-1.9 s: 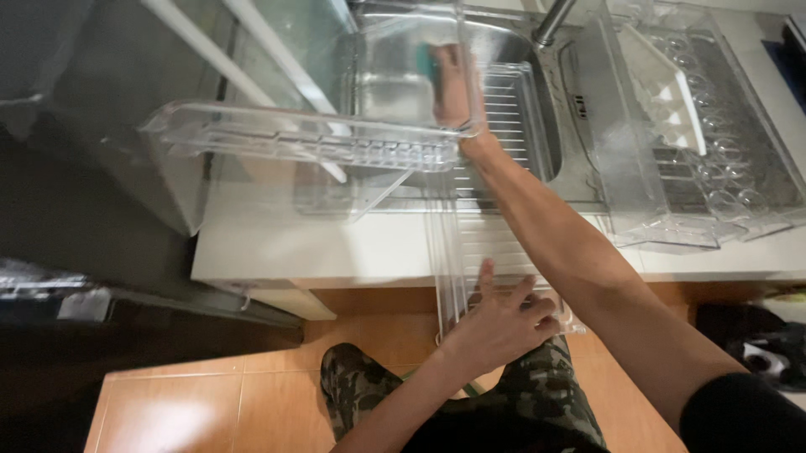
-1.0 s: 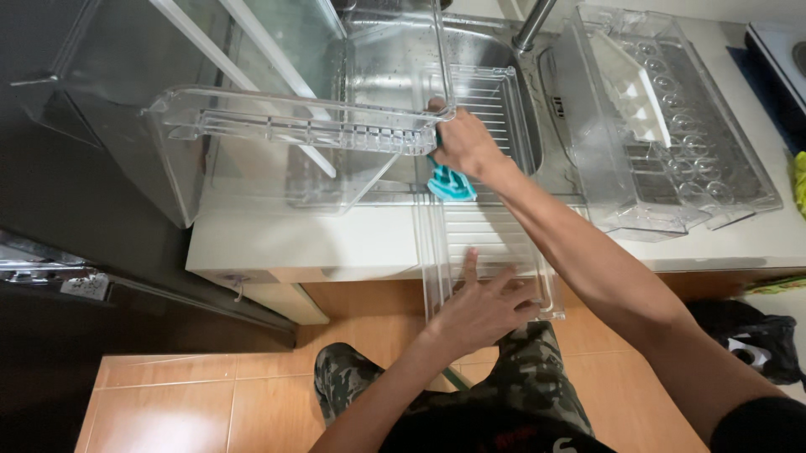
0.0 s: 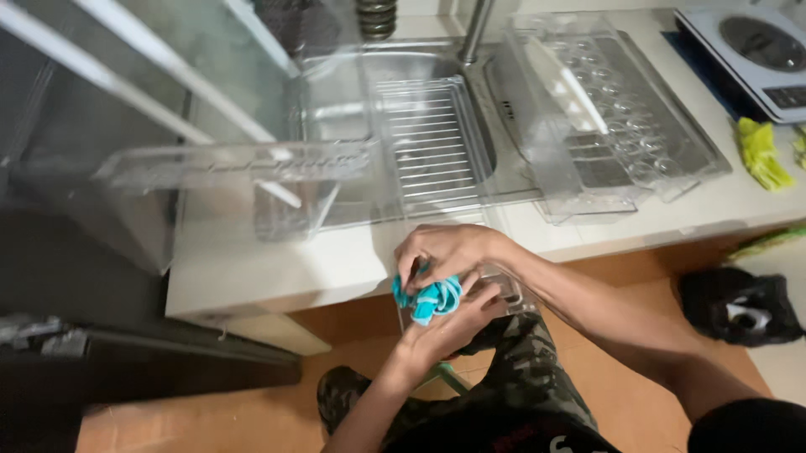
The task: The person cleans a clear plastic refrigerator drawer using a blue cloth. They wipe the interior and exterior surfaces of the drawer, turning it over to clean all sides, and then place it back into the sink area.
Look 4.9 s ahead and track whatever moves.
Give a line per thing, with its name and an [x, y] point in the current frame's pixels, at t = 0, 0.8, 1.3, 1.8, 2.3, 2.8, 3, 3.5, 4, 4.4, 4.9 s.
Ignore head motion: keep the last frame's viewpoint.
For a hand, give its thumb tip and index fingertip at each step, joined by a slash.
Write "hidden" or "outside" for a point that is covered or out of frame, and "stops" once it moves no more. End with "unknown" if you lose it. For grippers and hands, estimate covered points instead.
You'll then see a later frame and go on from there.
blue cleaning cloth: [428, 297] [492, 240] [469, 172] [450, 121] [404, 102] [412, 89] [410, 106] [434, 99] [427, 89] [459, 135] [415, 71]
right hand: [412, 296]/[406, 295] [506, 267]/[487, 237] [481, 193]/[472, 162] [456, 138]/[456, 110] [405, 108]/[406, 89] [398, 83]/[401, 73] [410, 96]/[402, 88] [440, 70]/[439, 79] [432, 69]/[412, 49] [448, 135]/[448, 76] [415, 89]/[409, 41]

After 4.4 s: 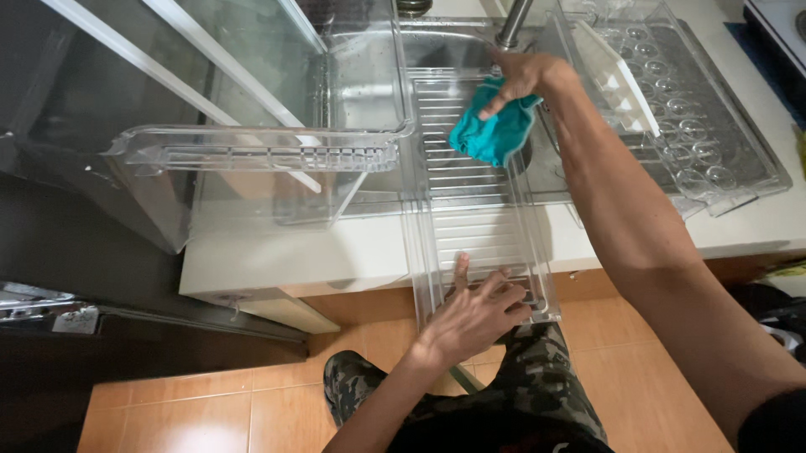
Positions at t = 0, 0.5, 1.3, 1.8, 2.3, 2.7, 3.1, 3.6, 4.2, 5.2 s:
blue cleaning cloth: [494, 125] [453, 51] [460, 105] [454, 103] [445, 108] [466, 98] [404, 61] [418, 98] [401, 119] [427, 256]
right hand: [482, 124]/[487, 59] [451, 71]/[449, 17] [454, 114]/[450, 82] [441, 108]/[442, 59] [428, 109]/[429, 80] [443, 100]/[444, 77] [418, 65]/[421, 57] [417, 100]/[417, 88] [394, 131]/[391, 125] [416, 275]/[434, 270]

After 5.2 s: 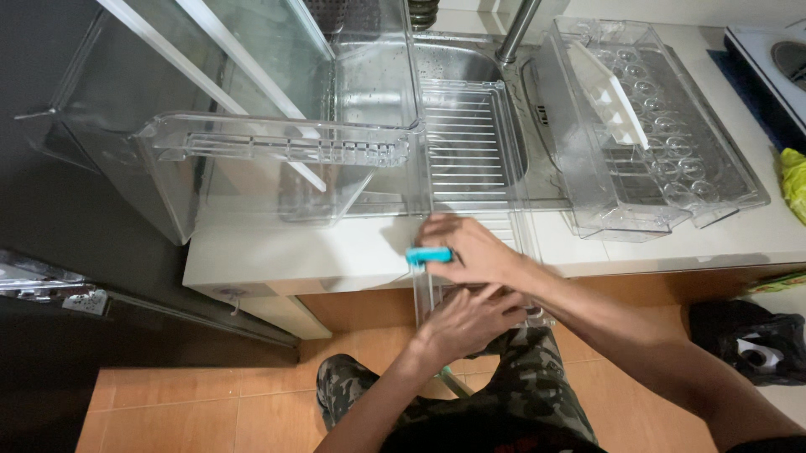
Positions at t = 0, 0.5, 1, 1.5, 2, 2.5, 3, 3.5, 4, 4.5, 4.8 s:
clear ribbed plastic refrigerator tray: [472, 204] [470, 206] [471, 205] [472, 206] [476, 206] [472, 212] [477, 211] [477, 213] [469, 221] stops
blue cleaning cloth: [429, 255] [527, 198] [515, 267] [457, 238] [459, 240] [432, 290] [431, 275] [429, 237] [429, 251] [407, 155] [395, 109]
left hand: [492, 330]/[518, 323] [474, 323]/[503, 323] [493, 323]/[512, 319] [511, 327]/[507, 323] [452, 326]/[466, 343] [477, 330]/[484, 347] [473, 329]/[478, 338] [472, 329]/[506, 375] [495, 334]/[510, 333] [490, 333]/[485, 308] [487, 332]/[489, 311]
right hand: [418, 273]/[436, 270] [515, 209]/[514, 209] [516, 294]/[511, 267] [466, 253]/[447, 244] [463, 255]/[454, 248] [441, 308]/[429, 295] [434, 293]/[437, 287] [432, 253]/[431, 245] [431, 264]/[425, 259] [405, 164]/[394, 148] [389, 120]/[383, 115]

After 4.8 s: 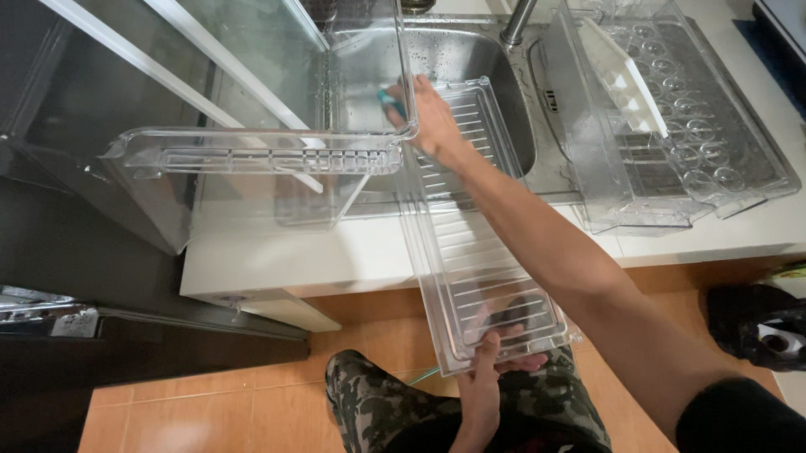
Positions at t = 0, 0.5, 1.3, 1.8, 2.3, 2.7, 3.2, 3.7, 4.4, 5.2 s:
clear ribbed plastic refrigerator tray: [474, 221] [475, 221] [475, 222] [472, 222] [468, 225] [464, 225] [470, 233] [466, 232] [523, 247] [529, 249]
blue cleaning cloth: [393, 102] [414, 104] [438, 186] [462, 297] [545, 311] [531, 306] [492, 191] [469, 106] [566, 270] [570, 257]
left hand: [494, 337]/[496, 313] [494, 340]/[509, 334] [491, 337]/[486, 306] [474, 341]/[490, 334] [478, 343]/[478, 311] [476, 344]/[460, 330] [480, 347]/[449, 310] [475, 344]/[439, 302] [570, 407]/[507, 336] [621, 452]/[591, 358]
right hand: [386, 114]/[381, 108] [412, 119]/[405, 103] [458, 213]/[452, 196] [478, 317]/[465, 301] [560, 330]/[543, 319] [549, 325]/[535, 304] [506, 212]/[500, 201] [480, 129]/[479, 110] [600, 250]/[555, 285] [607, 256]/[594, 265]

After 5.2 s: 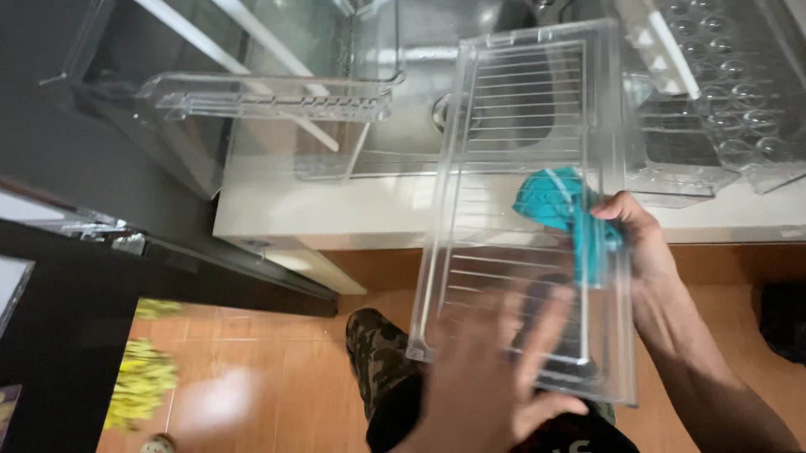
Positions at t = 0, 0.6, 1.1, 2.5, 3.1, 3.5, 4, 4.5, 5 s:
clear ribbed plastic refrigerator tray: [526, 208] [483, 182] [456, 198] [459, 201] [454, 200] [455, 204] [454, 207] [456, 207] [463, 208]
blue cleaning cloth: [567, 216] [526, 195] [584, 191] [407, 217] [408, 204] [420, 145] [415, 127] [435, 99] [502, 99]
left hand: [577, 388]/[547, 292] [427, 282]/[425, 257] [413, 282]/[412, 259] [428, 284]/[407, 255] [425, 286]/[410, 262] stops
right hand: [603, 216]/[590, 225] [543, 208]/[545, 208] [577, 197]/[581, 201] [397, 262]/[403, 205] [409, 229]/[398, 191] [394, 165]/[406, 156] [395, 122]/[389, 105] [421, 91]/[424, 88] [491, 88]/[497, 85]

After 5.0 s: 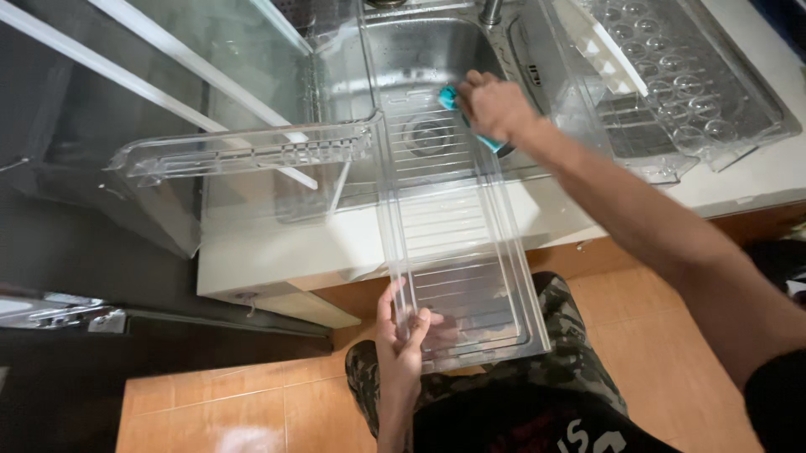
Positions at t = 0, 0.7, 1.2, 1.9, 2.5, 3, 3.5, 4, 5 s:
blue cleaning cloth: [469, 116] [474, 246] [456, 356] [426, 289] [467, 167] [451, 221] [469, 191] [492, 197] [451, 241]
right hand: [457, 107]/[461, 103] [475, 269]/[457, 252] [465, 374]/[446, 356] [436, 302]/[419, 259] [484, 156]/[470, 168] [459, 247]/[438, 191] [470, 165]/[478, 168] [483, 171]/[448, 128] [445, 266]/[434, 220]

